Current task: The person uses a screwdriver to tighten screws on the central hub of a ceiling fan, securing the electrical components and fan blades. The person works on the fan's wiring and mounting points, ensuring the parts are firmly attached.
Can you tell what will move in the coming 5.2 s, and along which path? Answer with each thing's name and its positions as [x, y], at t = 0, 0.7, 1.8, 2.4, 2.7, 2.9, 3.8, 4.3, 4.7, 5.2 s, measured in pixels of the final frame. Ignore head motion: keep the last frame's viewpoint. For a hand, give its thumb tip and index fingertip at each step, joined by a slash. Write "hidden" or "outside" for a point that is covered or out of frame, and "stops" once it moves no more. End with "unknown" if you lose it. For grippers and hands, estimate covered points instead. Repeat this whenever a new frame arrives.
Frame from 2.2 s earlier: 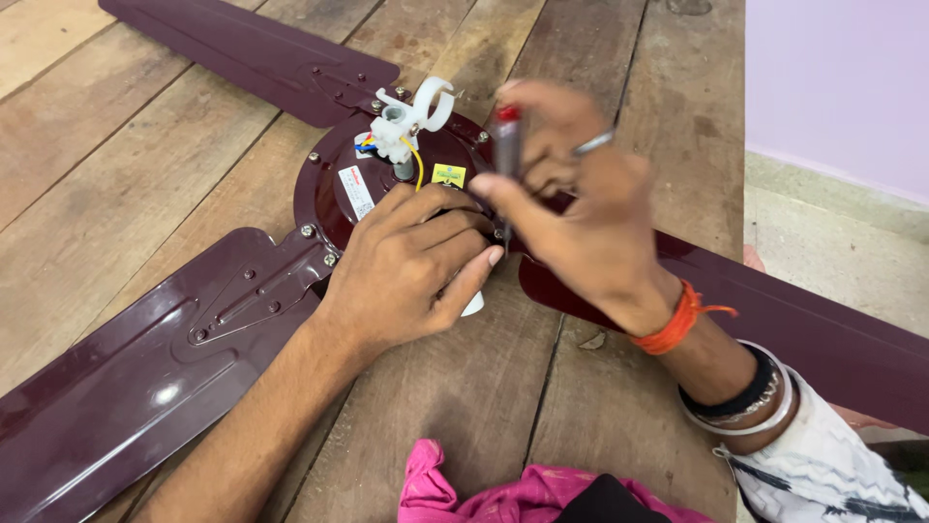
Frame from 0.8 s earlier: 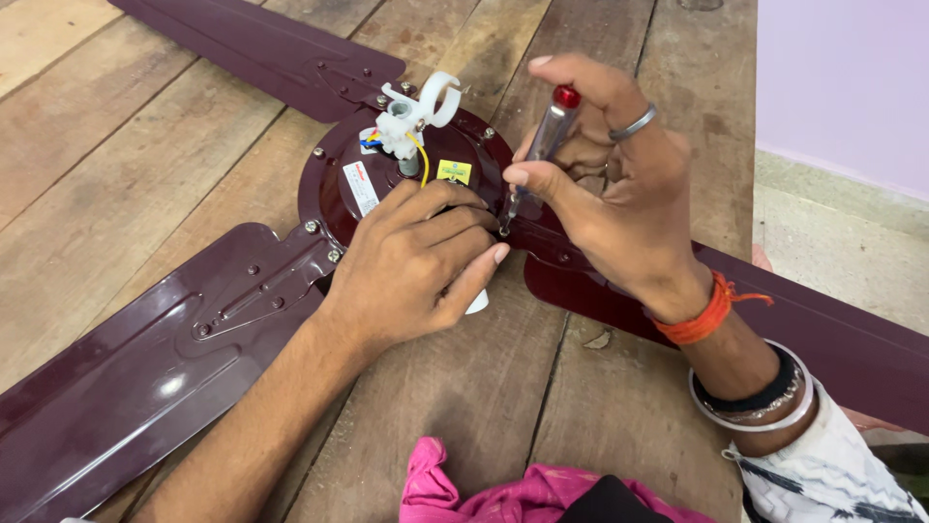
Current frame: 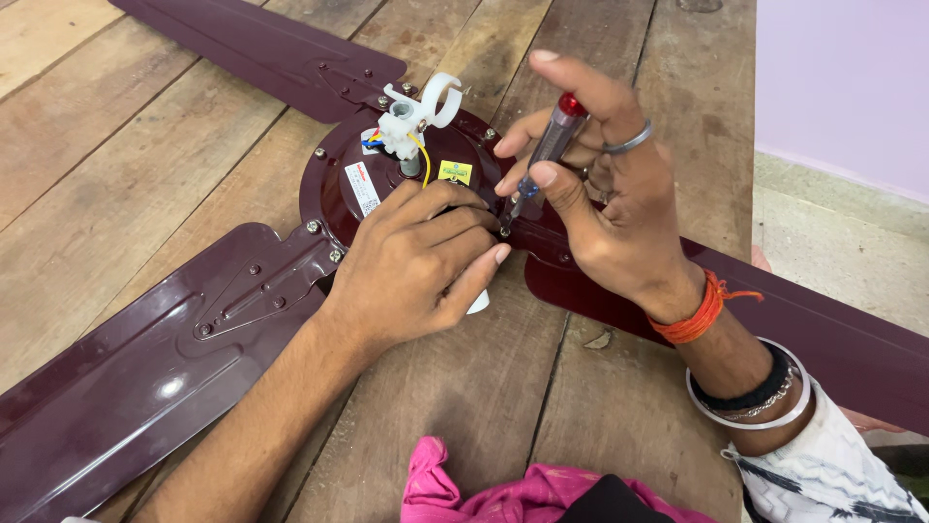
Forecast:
right hand: [528, 165]/[550, 66] [501, 179]/[528, 101] [506, 159]/[550, 64] [506, 175]/[538, 86] [506, 170]/[555, 86] [497, 184]/[532, 78] [505, 175]/[552, 63] [506, 169]/[534, 64] [497, 161]/[540, 64] [502, 166]/[537, 56]

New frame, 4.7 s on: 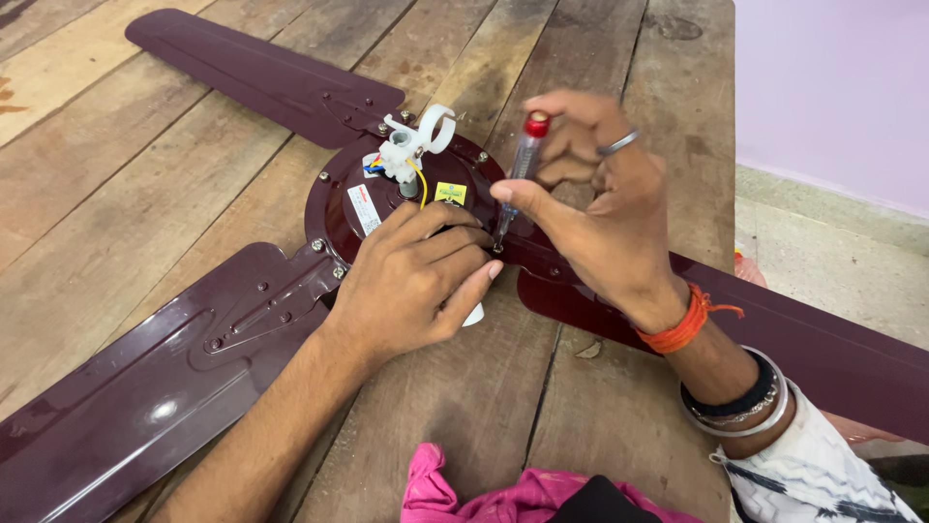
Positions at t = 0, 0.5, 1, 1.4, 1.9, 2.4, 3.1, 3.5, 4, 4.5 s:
clear tester screwdriver with red cap: [520, 176] [527, 178] [511, 184] [527, 180] [531, 182] [521, 181] [511, 174] [501, 176] stops
right hand: [487, 182]/[524, 94] [492, 186]/[521, 87] [493, 200]/[508, 94] [496, 194]/[538, 104] [496, 189]/[536, 104] [509, 182]/[528, 100] [493, 158]/[505, 93] [491, 76]/[488, 86] [488, 137]/[482, 85] [491, 138]/[488, 84]

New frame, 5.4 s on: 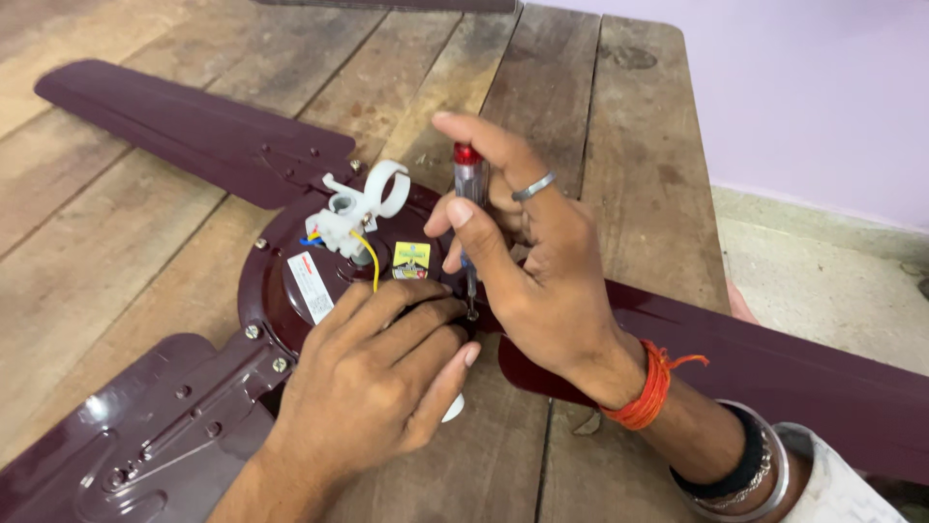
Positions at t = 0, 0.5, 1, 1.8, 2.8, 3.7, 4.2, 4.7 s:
left hand: [473, 351]/[457, 340] [473, 353]/[455, 342] [474, 358]/[452, 344] [456, 340]/[447, 320] [349, 231]/[353, 188] [372, 245]/[341, 183] [459, 353]/[475, 317] [471, 356]/[464, 327]
right hand: [452, 204]/[448, 120] [445, 211]/[452, 108] [461, 185]/[444, 106] [447, 217]/[444, 112] [471, 215]/[475, 118] [465, 225]/[449, 133] [450, 220]/[481, 124] [466, 211]/[492, 149]

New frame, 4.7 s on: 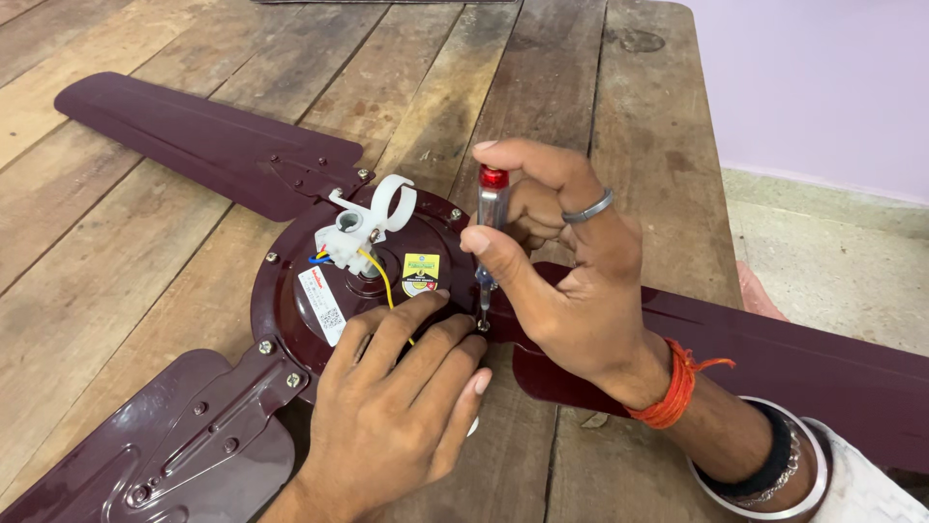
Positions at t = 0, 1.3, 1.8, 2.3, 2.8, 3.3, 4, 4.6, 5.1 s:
clear tester screwdriver with red cap: [489, 244] [491, 237] [490, 237] [493, 238] [502, 238] [499, 242] [481, 255] [521, 226] [509, 229]
white cylindrical capacitor with yellow wire: [469, 423] [462, 407] [462, 407] [462, 407] [462, 407] [462, 407] [462, 407] [407, 393] [383, 384]
left hand: [481, 370]/[473, 341] [484, 374]/[476, 344] [481, 369]/[474, 344] [450, 354]/[469, 306] [452, 357]/[475, 302] [453, 357]/[476, 302] [455, 357]/[471, 307] [406, 360]/[415, 307] [384, 327]/[376, 299]
right hand: [470, 228]/[494, 165] [465, 225]/[487, 146] [477, 223]/[490, 146] [460, 240]/[509, 153] [492, 240]/[504, 140] [460, 240]/[493, 146] [439, 281]/[475, 180] [489, 217]/[543, 136] [494, 222]/[566, 173]

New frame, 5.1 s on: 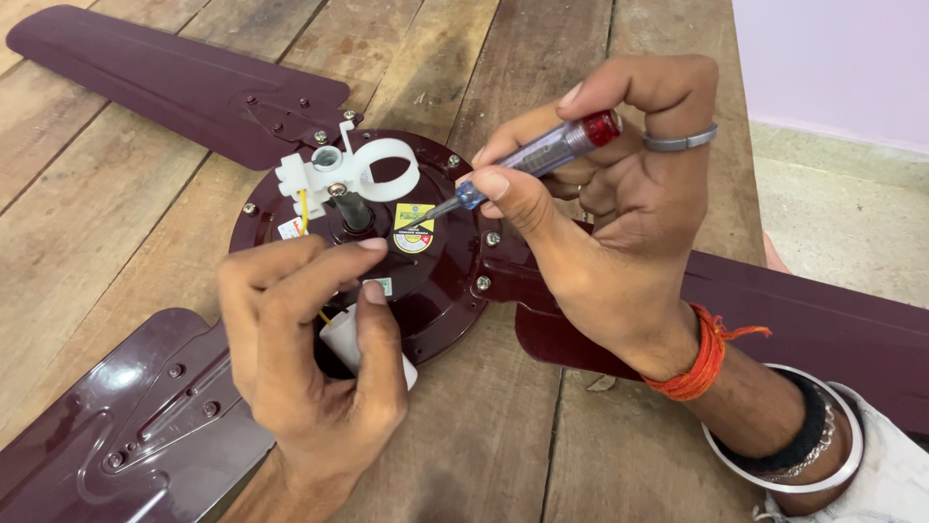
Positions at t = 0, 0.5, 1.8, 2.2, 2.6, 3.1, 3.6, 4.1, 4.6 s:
clear tester screwdriver with red cap: [511, 171] [544, 159] [534, 180] [523, 191] [488, 243] [473, 255] [474, 259] [484, 278] [492, 255]
white plastic connector bracket with ring: [345, 171] [333, 180] [335, 145] [342, 146] [345, 151] [343, 150] [345, 146] stops
white cylindrical capacitor with yellow wire: [366, 349] [367, 347] [475, 309] stops
left hand: [371, 286]/[359, 254] [321, 248]/[267, 184] [373, 254]/[349, 171] [368, 263]/[340, 172] [369, 251]/[325, 169] [368, 256]/[329, 176] [370, 253]/[345, 163] [369, 267]/[352, 169] [373, 263]/[334, 159]
right hand: [493, 164]/[580, 101] [525, 161]/[616, 99] [507, 199]/[639, 148] [518, 188]/[578, 157] [439, 295]/[497, 245] [439, 257]/[471, 255] [437, 262]/[468, 255] [461, 284]/[477, 307] [493, 248]/[512, 282]

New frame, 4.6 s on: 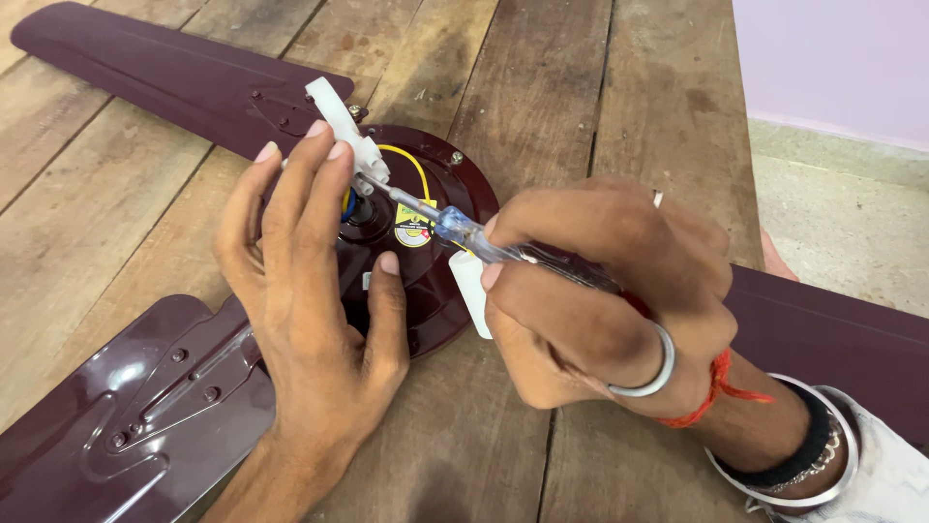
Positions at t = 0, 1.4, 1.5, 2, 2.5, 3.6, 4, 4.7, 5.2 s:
clear tester screwdriver with red cap: [493, 250] [490, 284] [488, 290] [465, 308] [482, 290] [480, 281] [483, 283] [470, 267] [468, 267]
white plastic connector bracket with ring: [348, 137] [364, 161] [363, 160] [366, 160] [367, 162] [369, 169] stops
left hand: [375, 259]/[338, 155] [397, 276]/[359, 177] [397, 275]/[359, 177] [400, 273]/[365, 175] [400, 279]/[368, 181] [403, 282]/[367, 186] stops
right hand: [494, 244]/[513, 276] [505, 295]/[510, 312] [481, 322]/[509, 316] [445, 364]/[445, 360] [480, 313]/[478, 302] [493, 305]/[468, 281] [497, 306]/[474, 278] [486, 296]/[492, 262] [477, 292]/[484, 255]

